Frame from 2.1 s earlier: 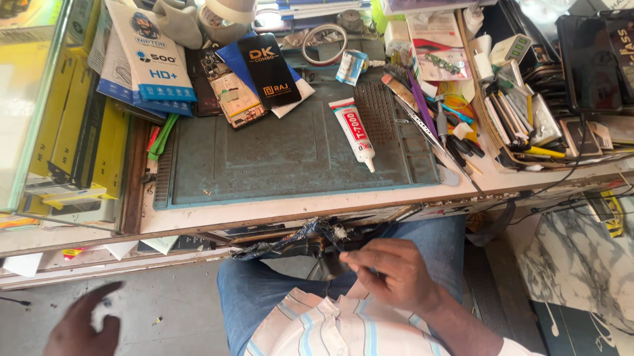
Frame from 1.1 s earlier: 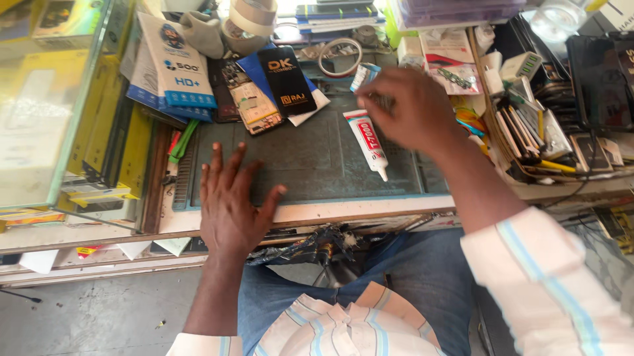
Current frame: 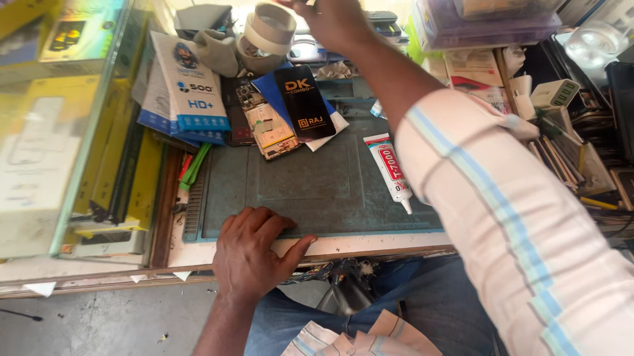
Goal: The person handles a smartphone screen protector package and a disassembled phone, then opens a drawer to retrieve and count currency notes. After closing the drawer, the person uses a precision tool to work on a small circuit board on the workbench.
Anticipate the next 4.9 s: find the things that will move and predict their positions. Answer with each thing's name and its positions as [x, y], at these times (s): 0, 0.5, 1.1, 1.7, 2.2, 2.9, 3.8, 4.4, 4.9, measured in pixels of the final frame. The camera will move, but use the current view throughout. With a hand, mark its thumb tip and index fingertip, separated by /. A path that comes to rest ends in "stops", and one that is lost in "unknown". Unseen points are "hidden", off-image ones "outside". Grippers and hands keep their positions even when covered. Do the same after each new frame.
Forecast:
thin red and white tape roll: [288, 3] [269, 26] [269, 26] [269, 26] [269, 26] [269, 26] [269, 26] [269, 26] hidden
crumpled beige rag: [337, 70] [337, 70] [337, 72] [310, 25] [242, 69] stops
T-7000 glue tube: [390, 169] [390, 169] [390, 169] [390, 169] [390, 169] [390, 169] [395, 157] [418, 145] [418, 149]
left hand: [312, 238]/[288, 231] [307, 233]/[284, 228] [300, 226]/[287, 229] [295, 225]/[282, 230] [291, 227]/[278, 232] [298, 224]/[281, 227] [314, 213]/[305, 212] stops

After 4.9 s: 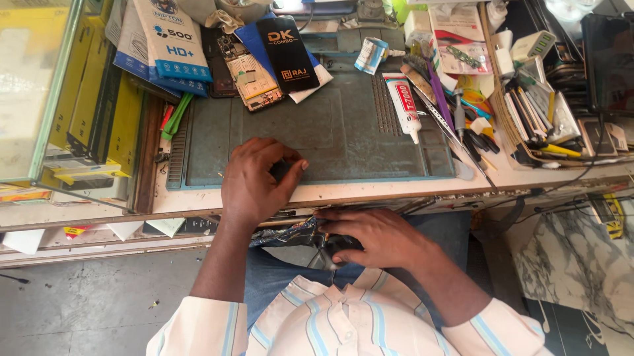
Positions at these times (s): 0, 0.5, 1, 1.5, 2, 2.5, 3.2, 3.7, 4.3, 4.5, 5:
wooden drawer: [312, 217] [305, 231] [342, 225] [345, 232] [328, 237] [317, 247] [316, 252] stops
bunch of rupee banknotes: hidden hidden [347, 228] [347, 228] [347, 228] [347, 228] [340, 248] [315, 234] [275, 226] [260, 219] [294, 235]
left hand: [302, 163]/[293, 163] [304, 165]/[294, 163] [302, 185]/[290, 181] [306, 191]/[293, 186] [282, 200]/[278, 201] [297, 230]/[295, 225] [302, 257]/[299, 237] [321, 271]/[302, 209] [270, 237]/[281, 214] [269, 231]/[275, 217] [299, 242]/[288, 224]
right hand: [337, 261]/[324, 232] [303, 245]/[319, 241] [314, 279]/[335, 277] [321, 288]/[331, 279] [313, 300]/[328, 291] [365, 274]/[366, 264] [362, 267]/[362, 253] [326, 241]/[320, 237] [339, 243]/[341, 232] [323, 259]/[322, 237] [329, 236]/[327, 229]

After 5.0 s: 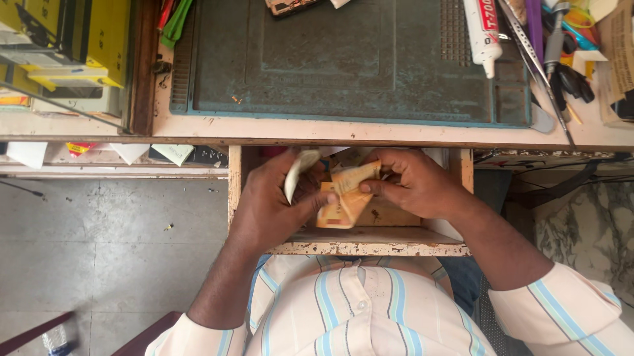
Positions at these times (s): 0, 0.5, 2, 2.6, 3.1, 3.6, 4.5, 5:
bunch of rupee banknotes: [322, 183] [327, 172] [322, 192] [298, 167] [278, 182] [293, 174] [232, 161] [273, 163]
left hand: [331, 191]/[318, 169] [333, 189]/[324, 160] [334, 211]/[329, 174] [283, 169]/[282, 157] [281, 169]/[294, 149] [291, 172]/[305, 139] [230, 153]/[246, 130] [296, 173]/[275, 140]
right hand: [363, 189]/[360, 180] [337, 189]/[345, 198] [358, 183]/[347, 179] [360, 174]/[351, 163] [323, 234]/[298, 208] [321, 231]/[300, 191] [327, 211]/[305, 192] [368, 155]/[389, 123]

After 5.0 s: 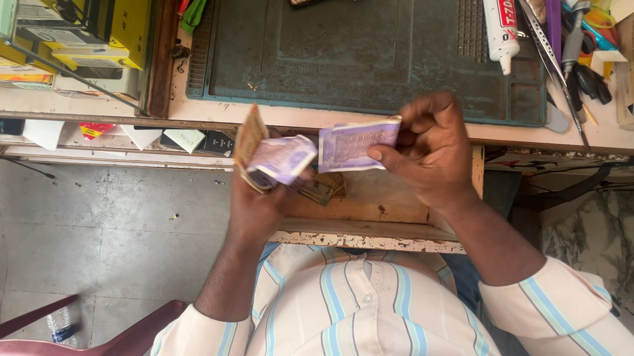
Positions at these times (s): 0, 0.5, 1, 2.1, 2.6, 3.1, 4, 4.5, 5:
bunch of rupee banknotes: [282, 156] [296, 164] [290, 163] [334, 173] [342, 191] [352, 159] [333, 118] [350, 143] [366, 133]
left hand: [305, 167]/[285, 133] [313, 177]/[292, 137] [303, 175]/[277, 136] [346, 189]/[337, 169] [342, 223]/[348, 175] [317, 170]/[327, 153] [344, 153]/[348, 153] [350, 161]/[352, 149] [343, 155]/[349, 149]
right hand: [379, 150]/[401, 118] [364, 163]/[365, 152] [367, 165]/[353, 163] [332, 186]/[338, 161] [374, 174]/[362, 170] [389, 154]/[394, 139] [409, 129]/[418, 112] [390, 144]/[396, 116] [416, 130]/[424, 104]

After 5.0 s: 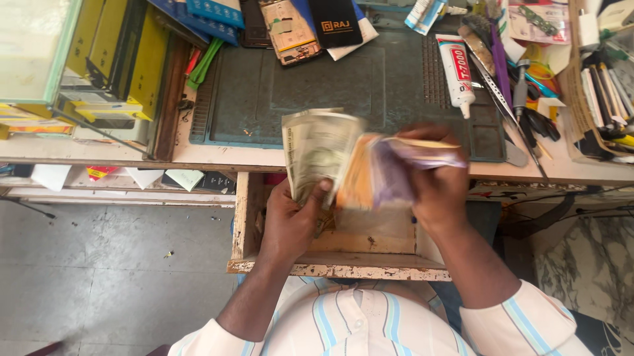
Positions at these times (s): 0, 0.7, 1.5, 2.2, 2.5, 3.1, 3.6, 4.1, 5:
wooden drawer: [346, 229] [346, 229] [346, 229] [346, 229] [346, 229] [346, 229] [346, 229] [346, 229] [352, 208]
bunch of rupee banknotes: [347, 163] [336, 216] [372, 185] [365, 194] [377, 203] [361, 200] hidden hidden hidden
left hand: [327, 184]/[333, 177] [307, 202]/[304, 187] [305, 150]/[302, 153] [320, 158]/[334, 155] [320, 194]/[343, 149] [299, 256]/[309, 250] [275, 268]/[286, 248] [274, 278]/[283, 245] [315, 233]/[305, 199]
right hand: [388, 160]/[393, 138] [357, 208]/[350, 197] [398, 171]/[396, 155] [369, 191]/[369, 172] [355, 206]/[368, 190] [371, 201]/[361, 180] [372, 220]/[361, 206] [326, 279]/[319, 274] [391, 249]/[387, 236]

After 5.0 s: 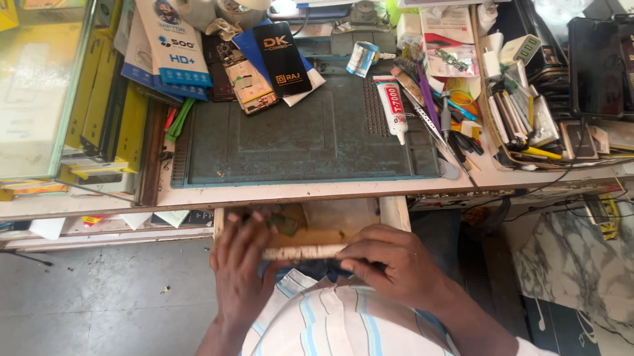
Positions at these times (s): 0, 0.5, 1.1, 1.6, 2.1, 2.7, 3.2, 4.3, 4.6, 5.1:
wooden drawer: [312, 233] [327, 206] stops
small green circuit board: [451, 59] [451, 59] [451, 59] [451, 59] [451, 59] [446, 48] hidden [330, 142] stops
left hand: [285, 259]/[271, 229] [291, 214]/[268, 167] [296, 175]/[263, 135] [296, 174]/[262, 135] [293, 175]/[262, 137] [291, 174]/[265, 142] [290, 168]/[267, 144] [289, 171]/[269, 147] [288, 172]/[268, 147] [289, 169]/[277, 149]
right hand: [342, 268]/[338, 257] [394, 201]/[393, 196] [569, 86]/outside [364, 144]/[371, 131] [446, 82]/[450, 76] [459, 56]/[460, 53] [338, 142]/[339, 137] [466, 166]/[469, 158] [465, 171]/[470, 155] [472, 177]/[476, 155]

